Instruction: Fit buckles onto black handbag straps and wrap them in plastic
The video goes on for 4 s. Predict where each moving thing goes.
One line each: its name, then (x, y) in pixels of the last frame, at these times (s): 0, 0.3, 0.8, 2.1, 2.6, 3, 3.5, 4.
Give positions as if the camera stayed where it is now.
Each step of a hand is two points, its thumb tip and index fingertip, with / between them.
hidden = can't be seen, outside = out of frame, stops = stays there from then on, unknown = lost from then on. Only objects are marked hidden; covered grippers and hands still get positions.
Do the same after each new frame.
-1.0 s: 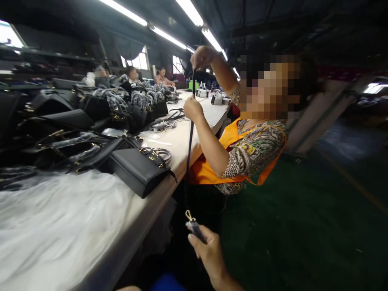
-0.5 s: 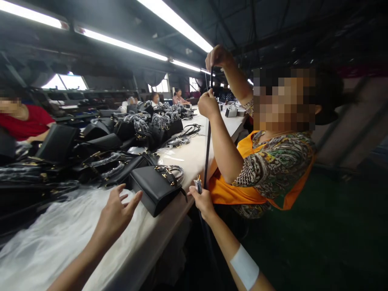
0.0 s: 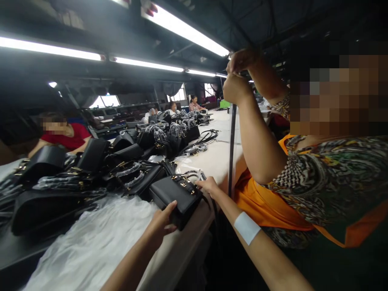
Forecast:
black handbag with plastic-wrapped handles: (176, 198) (173, 188) (164, 201) (161, 205) (83, 211) (92, 212) (101, 212) (101, 212)
plastic-sleeved black strap with gold clasps: (214, 212) (210, 207) (176, 188) (192, 225) (124, 241) (138, 234) outside outside
left hand: (176, 201)/(174, 206) (180, 202)/(179, 200) (172, 220)/(171, 213) (107, 264)/(110, 245) (102, 269)/(110, 248) (98, 272)/(110, 250) outside outside
right hand: (195, 183)/(198, 186) (189, 168)/(188, 161) (168, 193)/(169, 190) (166, 182)/(176, 183) (85, 163)/(109, 168) (88, 184)/(107, 184) outside outside

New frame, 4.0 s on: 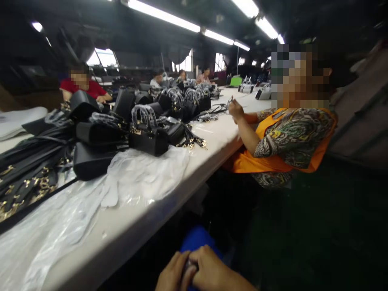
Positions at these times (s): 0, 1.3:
plastic-sleeved black strap with gold clasps: (190, 265) (185, 243)
left hand: (194, 265)/(196, 255) (178, 258)/(185, 255)
right hand: (191, 271)/(185, 275) (197, 244)/(190, 236)

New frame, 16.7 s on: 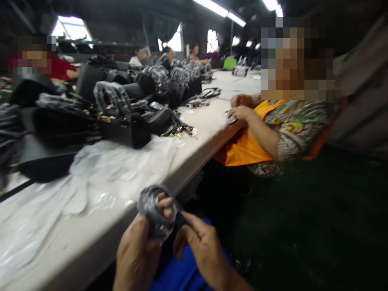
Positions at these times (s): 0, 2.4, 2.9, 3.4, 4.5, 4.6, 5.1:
plastic-sleeved black strap with gold clasps: (158, 212) hidden hidden (153, 282) (169, 288) (169, 280) (162, 271)

